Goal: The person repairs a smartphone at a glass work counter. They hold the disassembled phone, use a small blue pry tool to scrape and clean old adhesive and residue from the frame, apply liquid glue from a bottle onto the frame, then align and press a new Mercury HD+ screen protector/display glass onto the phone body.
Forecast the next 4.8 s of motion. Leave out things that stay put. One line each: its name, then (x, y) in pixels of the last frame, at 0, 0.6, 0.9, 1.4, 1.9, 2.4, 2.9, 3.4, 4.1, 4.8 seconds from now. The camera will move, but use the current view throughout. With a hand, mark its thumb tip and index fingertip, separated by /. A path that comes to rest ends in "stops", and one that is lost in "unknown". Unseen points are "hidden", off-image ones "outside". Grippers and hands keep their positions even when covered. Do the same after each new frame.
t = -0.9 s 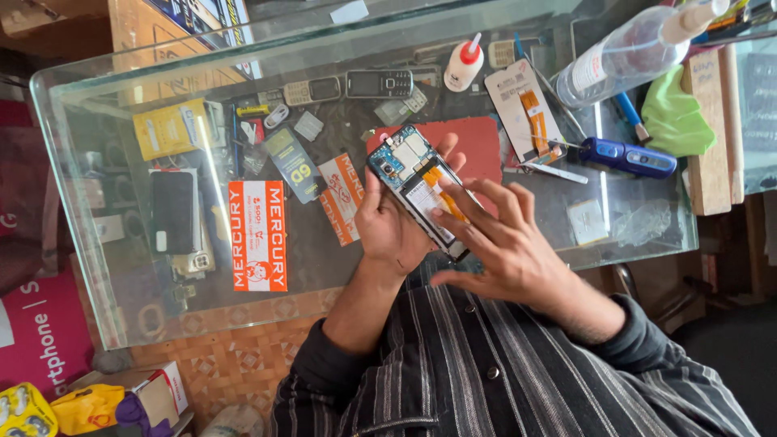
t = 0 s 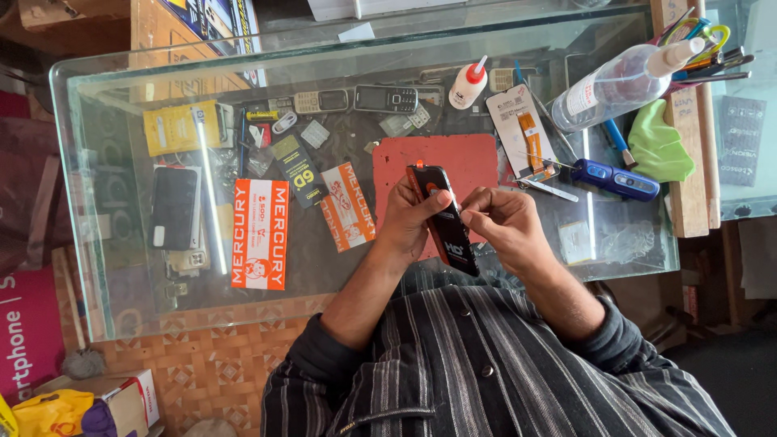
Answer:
smartphone with black HD+ screen: (446, 221) (440, 214) (436, 215) (437, 215) (437, 215) (437, 214) (438, 214) (438, 213) (441, 198) (429, 193)
left hand: (445, 193)/(438, 190) (442, 187)/(436, 180) (440, 187)/(436, 179) (443, 189)/(438, 179) (441, 188)/(436, 181) (441, 188)/(437, 180) (440, 188)/(436, 183) (441, 187)/(436, 185) (422, 167)/(433, 171) (413, 171)/(400, 150)
right hand: (466, 216)/(467, 220) (459, 209)/(461, 214) (456, 210)/(460, 214) (458, 211)/(462, 215) (457, 211)/(462, 215) (456, 211)/(460, 214) (457, 211)/(461, 215) (457, 211)/(460, 215) (463, 205)/(461, 193) (486, 196)/(483, 185)

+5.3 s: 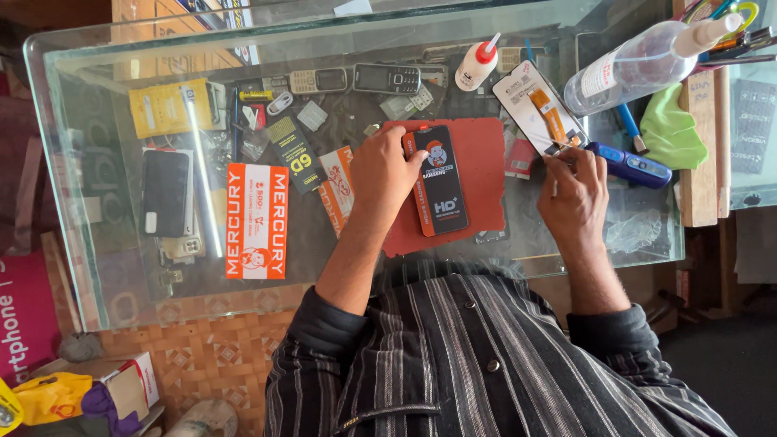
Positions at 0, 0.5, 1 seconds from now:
left hand: (422, 157)/(399, 142) (414, 187)/(396, 181) (462, 268)/(484, 268)
right hand: (552, 170)/(546, 158) (470, 196)/(476, 176) (498, 186)/(496, 184)

